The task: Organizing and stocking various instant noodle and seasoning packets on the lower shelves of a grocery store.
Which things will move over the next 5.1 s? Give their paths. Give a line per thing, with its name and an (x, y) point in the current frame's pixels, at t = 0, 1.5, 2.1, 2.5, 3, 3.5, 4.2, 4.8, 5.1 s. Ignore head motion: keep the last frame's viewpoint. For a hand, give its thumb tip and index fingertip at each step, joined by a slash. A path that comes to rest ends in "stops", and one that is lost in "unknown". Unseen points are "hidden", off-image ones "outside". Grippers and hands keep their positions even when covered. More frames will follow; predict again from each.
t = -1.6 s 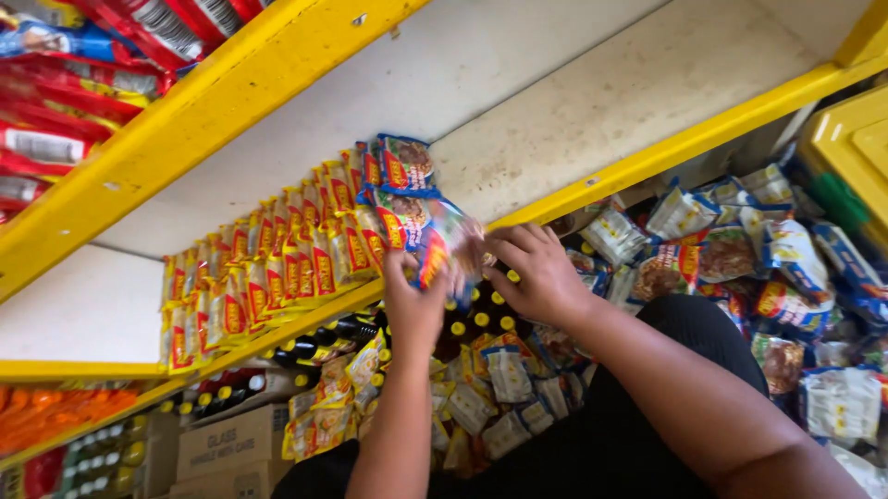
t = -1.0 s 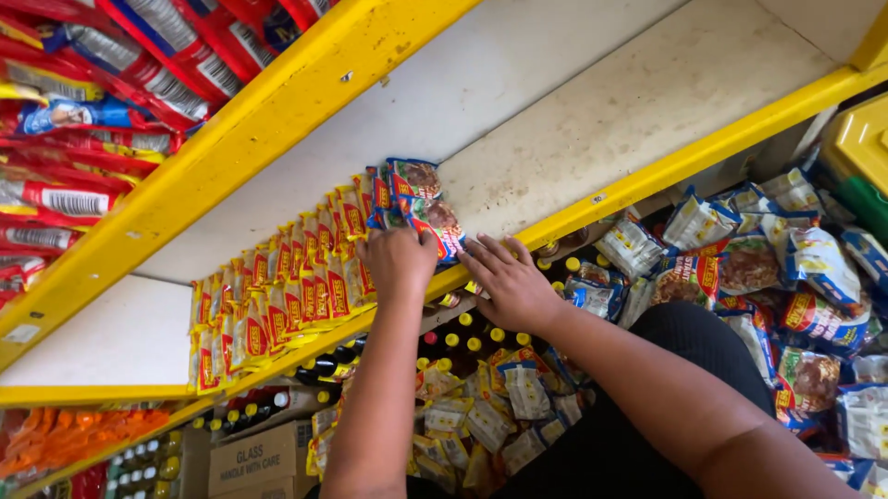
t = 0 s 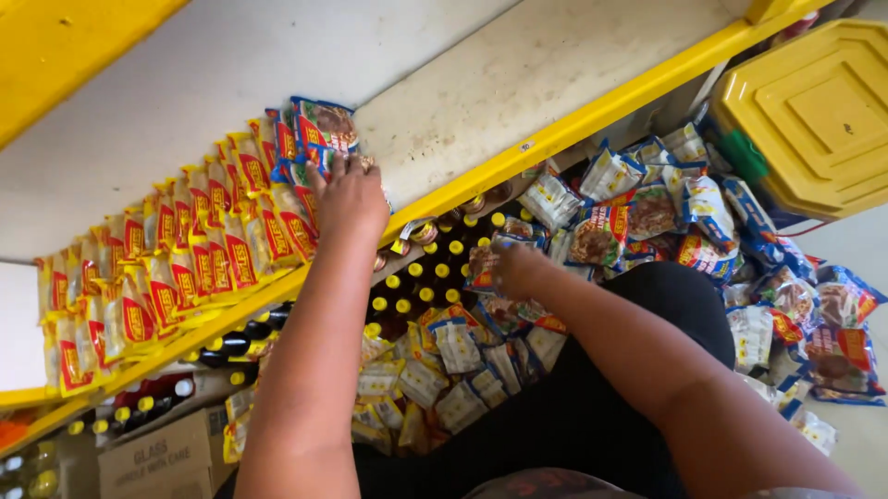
blue instant noodle packet: (488, 268) (440, 275) (417, 282) (447, 266) (413, 212) (358, 116) (357, 127) stops
left hand: (374, 182)/(376, 163) (429, 309)/(407, 292) (351, 303)/(368, 305) (369, 288)/(370, 287) (402, 231)/(397, 210) (361, 116)/(349, 93) (381, 146)/(370, 105) (411, 177)/(397, 144) (471, 309)/(470, 313)
right hand: (493, 285)/(489, 273) (455, 232)/(456, 239) (452, 239)/(457, 253) (465, 216)/(455, 228) (462, 206)/(455, 168) (431, 227)/(413, 188) (435, 234)/(418, 199) (449, 227)/(435, 195) (494, 270)/(483, 241)

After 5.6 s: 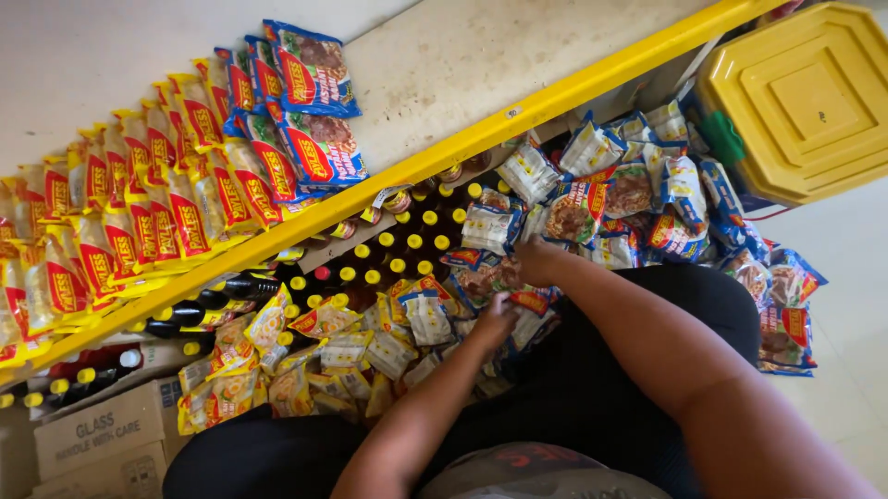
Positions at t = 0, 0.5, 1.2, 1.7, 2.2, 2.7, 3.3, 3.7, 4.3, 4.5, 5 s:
blue instant noodle packet: (488, 281) (475, 260) (390, 282) (378, 294) (373, 296) (411, 233) (417, 226) (425, 200) (359, 144) (358, 145) (343, 132)
left hand: (520, 308)/(512, 295) (460, 272)/(450, 262) (384, 283)/(365, 262) (368, 287)/(350, 266) (337, 278)/(333, 281) (397, 268)/(382, 258) (396, 265)/(380, 265) (427, 211)/(432, 171) (362, 118)/(358, 99) (338, 130)/(353, 101) (381, 139)/(370, 101)
right hand: (515, 283)/(522, 255) (482, 263)/(483, 245) (424, 253)/(422, 247) (393, 256)/(385, 242) (389, 256)/(392, 252) (432, 171)/(436, 176) (436, 160)/(437, 164) (449, 137)/(451, 138) (403, 196)/(397, 155) (403, 208)/(396, 159) (403, 208)/(397, 165)

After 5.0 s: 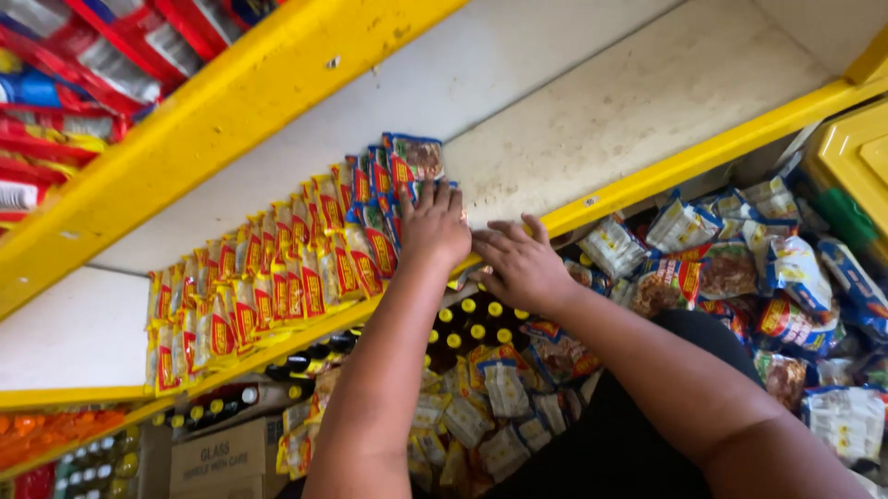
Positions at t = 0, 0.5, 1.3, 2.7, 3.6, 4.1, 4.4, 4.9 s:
blue instant noodle packet: (433, 215) (460, 229) stops
blue instant noodle packet: (504, 387) (504, 387) (502, 406) (492, 220) (500, 196) (483, 236) (474, 246) (448, 179)
left hand: (462, 219)/(456, 188) (485, 237)/(483, 204) (510, 385)/(499, 382) (464, 266)/(428, 244) (480, 215)/(473, 168) (454, 238)/(459, 188) (447, 257)/(452, 203) (428, 192)/(426, 155)
right hand: (477, 277)/(474, 241) (529, 260)/(525, 246) (551, 338)/(545, 313) (512, 243)/(505, 213) (505, 239)/(513, 195) (509, 233)/(504, 224) (514, 230)/(511, 244) (497, 262)/(473, 221)

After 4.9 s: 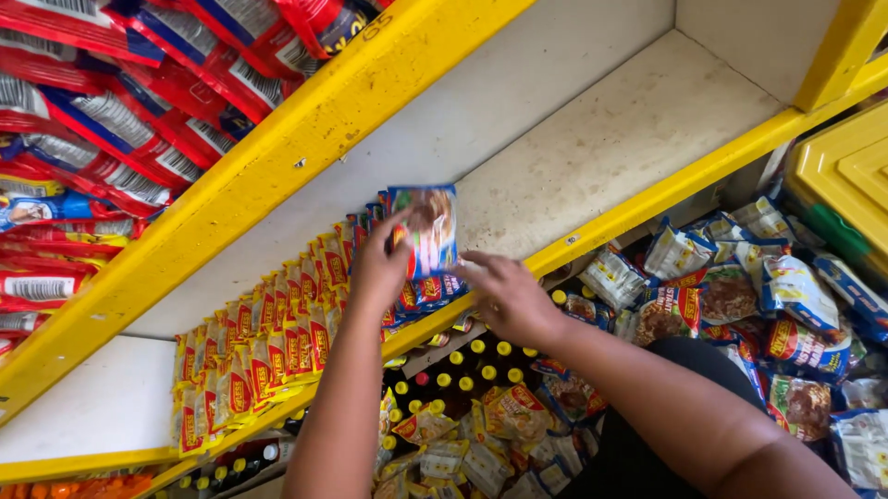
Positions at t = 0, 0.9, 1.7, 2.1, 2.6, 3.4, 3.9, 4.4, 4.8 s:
blue instant noodle packet: (423, 230) (430, 204) stops
blue instant noodle packet: (561, 350) (561, 350) (561, 350) (566, 339) (554, 383) (497, 364) (494, 303) (510, 306) (468, 269)
left hand: (410, 242)/(404, 209) (456, 210)/(444, 184) (487, 303)/(484, 288) (579, 405)/(575, 397) (564, 394)/(530, 361) (474, 373)/(470, 355) (430, 351)/(381, 341) (498, 316)/(484, 302) (463, 270)/(425, 248)
right hand: (481, 301)/(451, 265) (481, 310)/(465, 278) (500, 322)/(495, 312) (598, 368)/(586, 359) (554, 365)/(553, 365) (513, 322)/(502, 297) (517, 301)/(511, 281) (522, 282)/(515, 282) (511, 275)/(518, 229)

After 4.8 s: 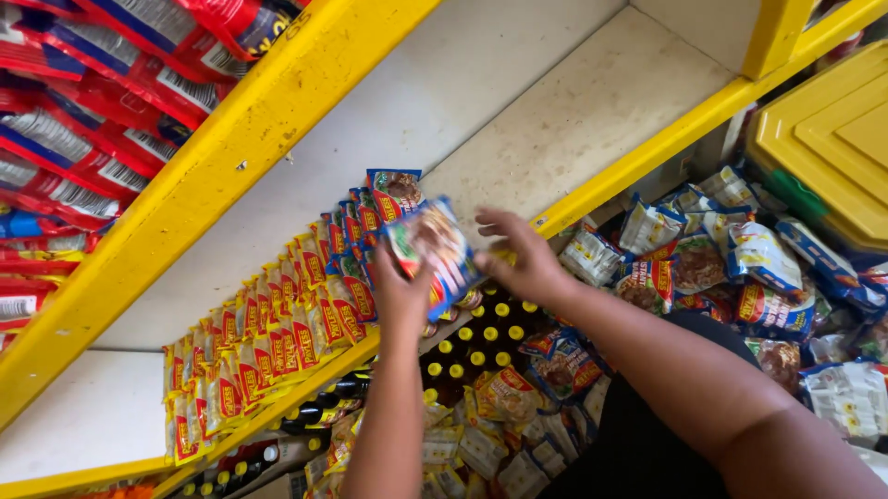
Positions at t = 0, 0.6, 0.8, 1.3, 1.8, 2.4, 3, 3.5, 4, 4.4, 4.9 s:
blue instant noodle packet: (431, 255) (428, 238) (420, 239) (417, 242) (429, 253) stops
blue instant noodle packet: (645, 286) (645, 286) (645, 286) (645, 286) (638, 300) (622, 318) (524, 294) (440, 200) (422, 191) (402, 195) (401, 180)
left hand: (432, 258)/(395, 238) (437, 233)/(423, 204) (451, 231)/(434, 199) (452, 237)/(432, 205) (474, 240)/(466, 211) (579, 347)/(574, 343) (479, 292)/(489, 290) (435, 212)/(384, 199) (424, 186)/(419, 177) (443, 201)/(432, 174) (429, 198)/(425, 176)
right hand: (477, 258)/(480, 213) (466, 305)/(454, 259) (466, 305)/(459, 262) (494, 283)/(477, 259) (614, 275)/(612, 242) (625, 318)/(632, 291) (546, 273)/(536, 266) (478, 216)/(486, 195) (465, 231)/(451, 201) (464, 247)/(457, 228) (477, 251)/(465, 234)

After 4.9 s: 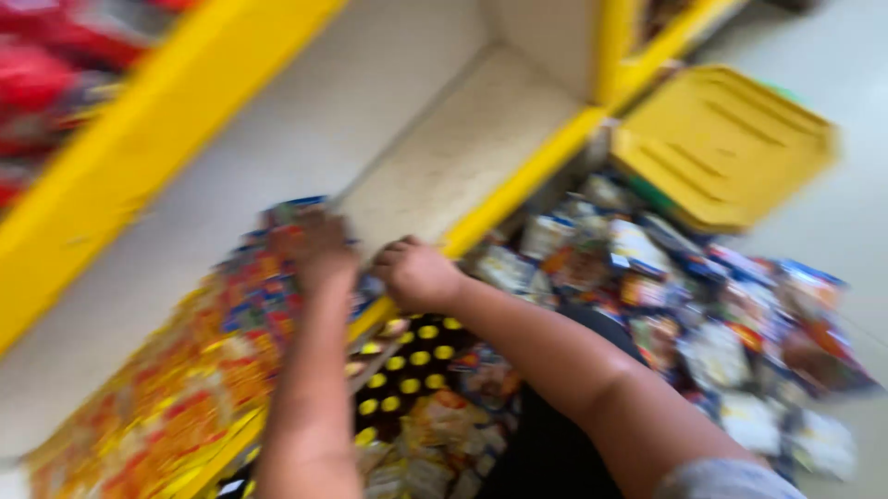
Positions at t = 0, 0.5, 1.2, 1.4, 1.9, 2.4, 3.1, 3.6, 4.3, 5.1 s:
blue instant noodle packet: (583, 256) (583, 256) (530, 271) (482, 301) (423, 284) (398, 261) (351, 274) (349, 264) (332, 259) (346, 273)
blue instant noodle packet: hidden hidden hidden hidden hidden hidden hidden hidden (605, 187) (503, 272)
left hand: (338, 243)/(330, 222) (457, 276)/(439, 249) (478, 290)/(443, 250) (465, 282)/(442, 256) (385, 278)/(384, 280) (401, 287)/(376, 256) (371, 269)/(353, 249) (370, 257)/(360, 239) (378, 254)/(364, 223) (538, 304)/(470, 254)
right hand: (391, 289)/(377, 274) (569, 195)/(589, 168) (548, 256)/(531, 225) (495, 293)/(466, 263) (421, 237)/(435, 243) (417, 211)/(420, 225) (389, 295)/(377, 273) (407, 307)/(399, 289) (593, 194)/(623, 185) (489, 233)/(502, 247)

